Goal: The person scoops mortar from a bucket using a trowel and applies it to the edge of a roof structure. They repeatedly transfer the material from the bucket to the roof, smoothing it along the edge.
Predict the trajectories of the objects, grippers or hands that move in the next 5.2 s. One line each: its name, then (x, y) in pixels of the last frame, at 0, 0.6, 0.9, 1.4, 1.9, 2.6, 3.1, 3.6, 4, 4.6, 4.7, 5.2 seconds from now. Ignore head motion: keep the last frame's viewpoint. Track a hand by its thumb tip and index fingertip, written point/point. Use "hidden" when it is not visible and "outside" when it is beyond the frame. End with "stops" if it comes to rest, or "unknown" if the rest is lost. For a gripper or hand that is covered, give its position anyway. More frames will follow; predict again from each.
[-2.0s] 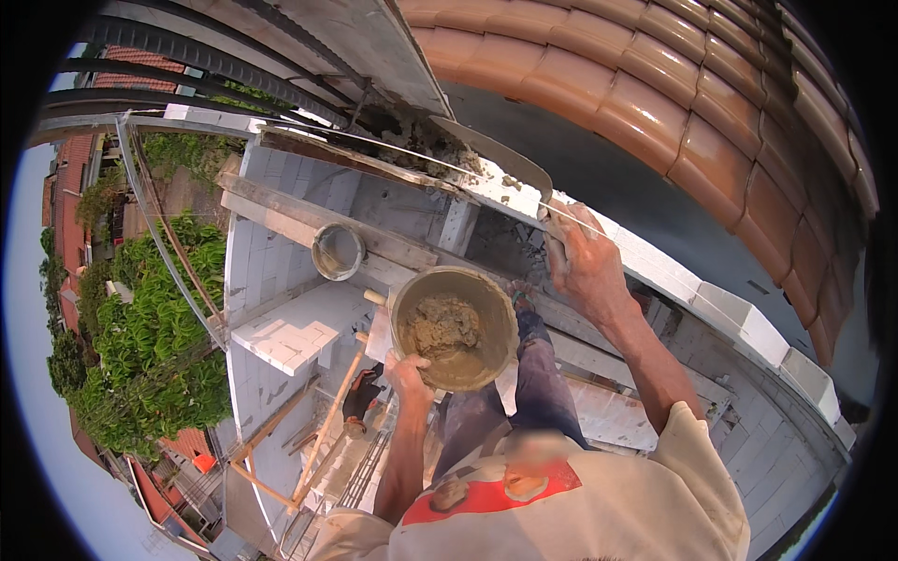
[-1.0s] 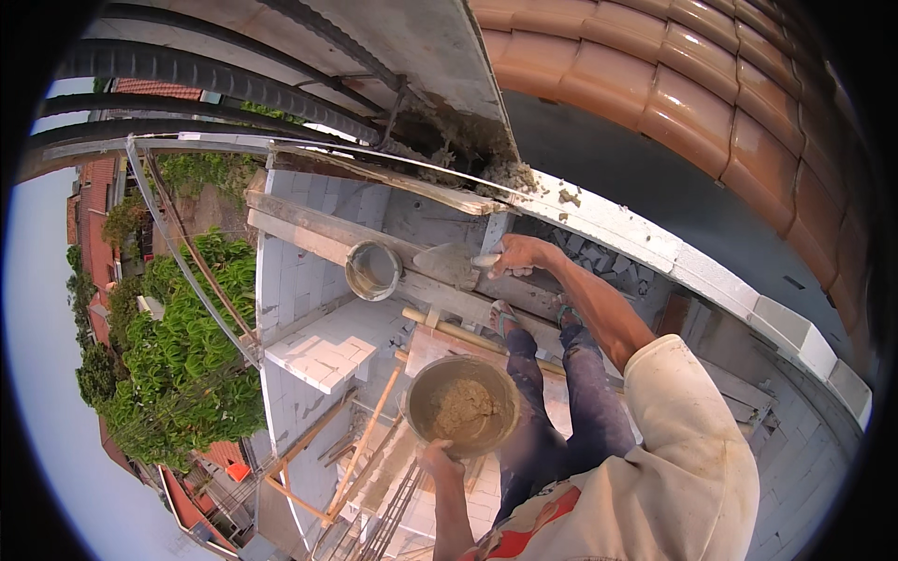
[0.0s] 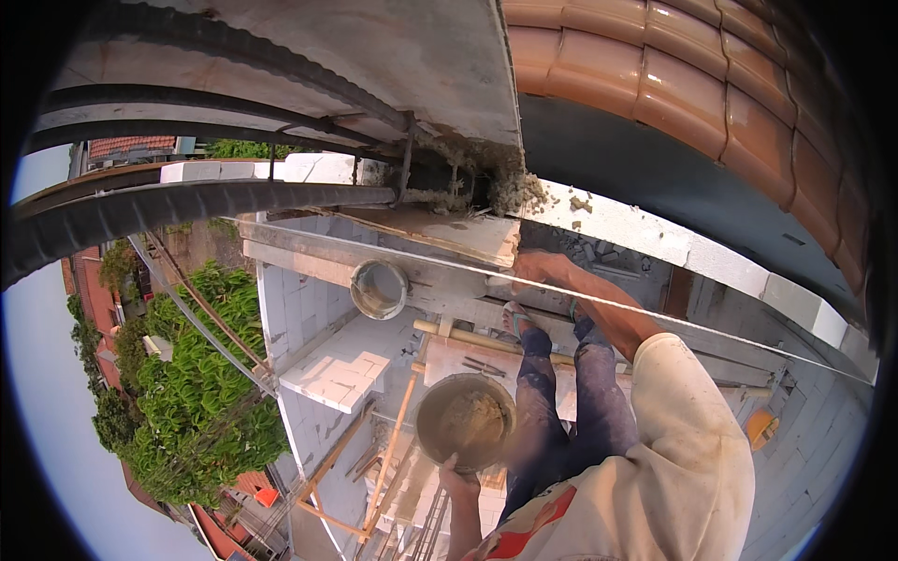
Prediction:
mortar bucket: (466, 422) (473, 422) (475, 417) (480, 410) (481, 412) (485, 406) (485, 405) (491, 399) (495, 395) (497, 390) (497, 382) (493, 361)
trowel with wooden handle: hidden hidden hidden hidden hidden hidden (537, 299) (572, 229) (523, 214) (569, 314) (555, 340) (530, 321)
left hand: (456, 456)/(451, 443) (459, 454)/(456, 440) (460, 448)/(464, 435) (465, 443)/(465, 429) (471, 446)/(467, 431) (473, 442)/(469, 428) (473, 438)/(472, 425) (475, 432)/(476, 418) (479, 428)/(479, 418) (472, 418)/(461, 408) (474, 416)/(462, 402) (476, 400)/(460, 396)
right hand: (516, 287)/(511, 271) (518, 285)/(510, 269) (510, 277)/(503, 259) (520, 275)/(512, 257) (511, 278)/(503, 260) (504, 275)/(499, 249) (569, 350)/(569, 329) (594, 306)/(603, 271) (556, 295)/(559, 245) (603, 367)/(604, 341) (601, 377)/(598, 353) (572, 349)/(567, 335)

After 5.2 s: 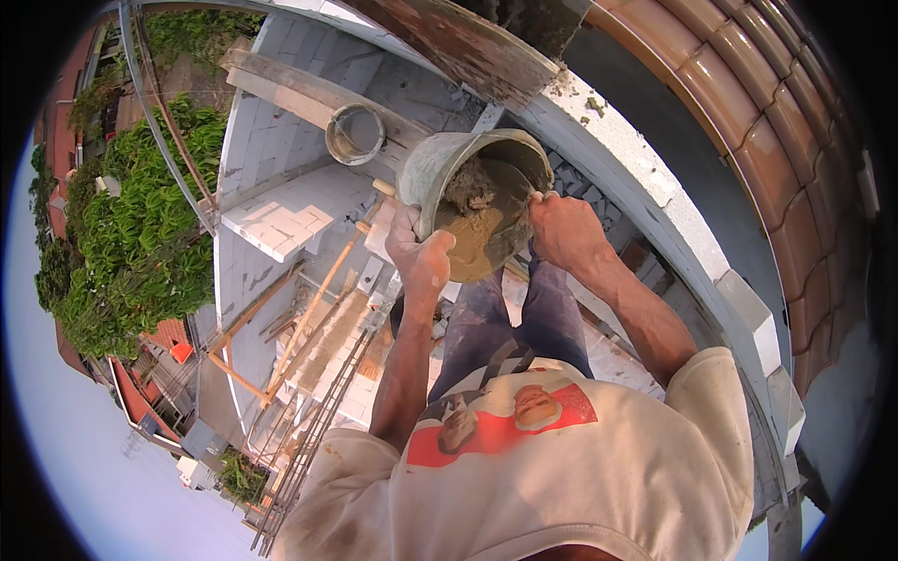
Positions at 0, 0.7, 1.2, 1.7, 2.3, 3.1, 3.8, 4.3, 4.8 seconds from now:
mortar bucket: (471, 199) (505, 197) (483, 242) (487, 252) (497, 197) (503, 189) (505, 186) (492, 193) (467, 259)
trowel with wooden handle: (514, 182) (513, 222) (601, 156) (599, 120) (532, 181) (536, 165) (508, 221) (538, 225) (581, 95)
left hand: (441, 233)/(427, 224) (451, 226)/(443, 198) (447, 264)/(436, 245) (446, 280)/(438, 256) (458, 229)/(443, 229) (438, 219)/(415, 221) (441, 222)/(421, 220) (443, 234)/(430, 207) (435, 283)/(419, 264)
right hand: (544, 224)/(543, 210) (549, 270)/(547, 246) (615, 229)/(615, 194) (608, 199)/(619, 162) (548, 229)/(551, 206) (559, 223)/(560, 191) (543, 264)/(539, 243) (572, 284)/(570, 259) (582, 163)/(593, 130)

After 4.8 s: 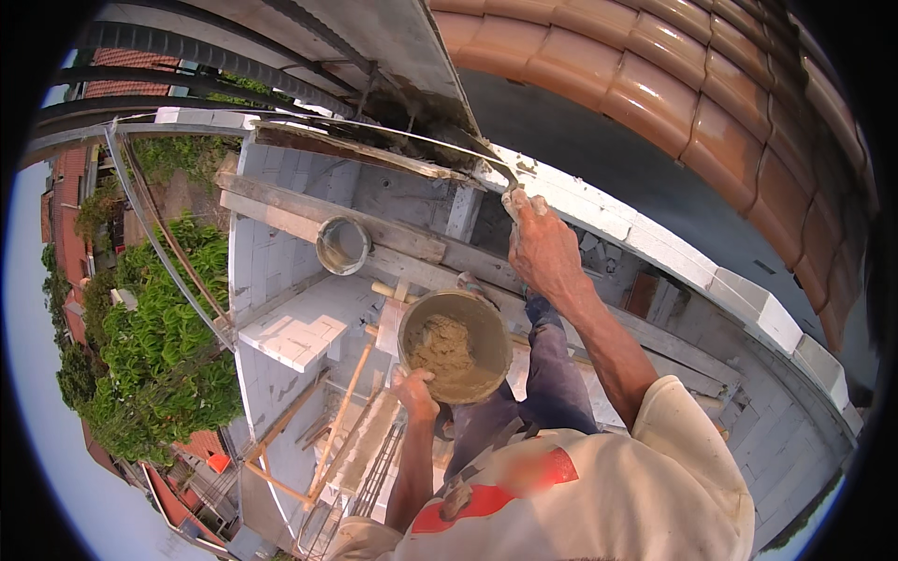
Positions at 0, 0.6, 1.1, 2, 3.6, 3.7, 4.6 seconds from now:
mortar bucket: (455, 346) (446, 315) (454, 341) (446, 311) (461, 308) (462, 311) (453, 297)
trowel with wooden handle: (501, 168) (518, 189) (517, 176) (527, 269) (520, 291) (526, 282) (522, 184)
left hand: (429, 374)/(412, 360) (416, 355)/(400, 337) (428, 372)/(413, 359) (419, 342)/(405, 328) (427, 326)/(417, 314) (429, 330)/(417, 318) (419, 335)/(403, 322)
right hand: (521, 232)/(523, 197) (552, 235)/(551, 212) (523, 240)/(532, 213) (554, 320)/(556, 298) (556, 342)/(552, 325) (563, 336)/(557, 316) (544, 255)/(545, 228)

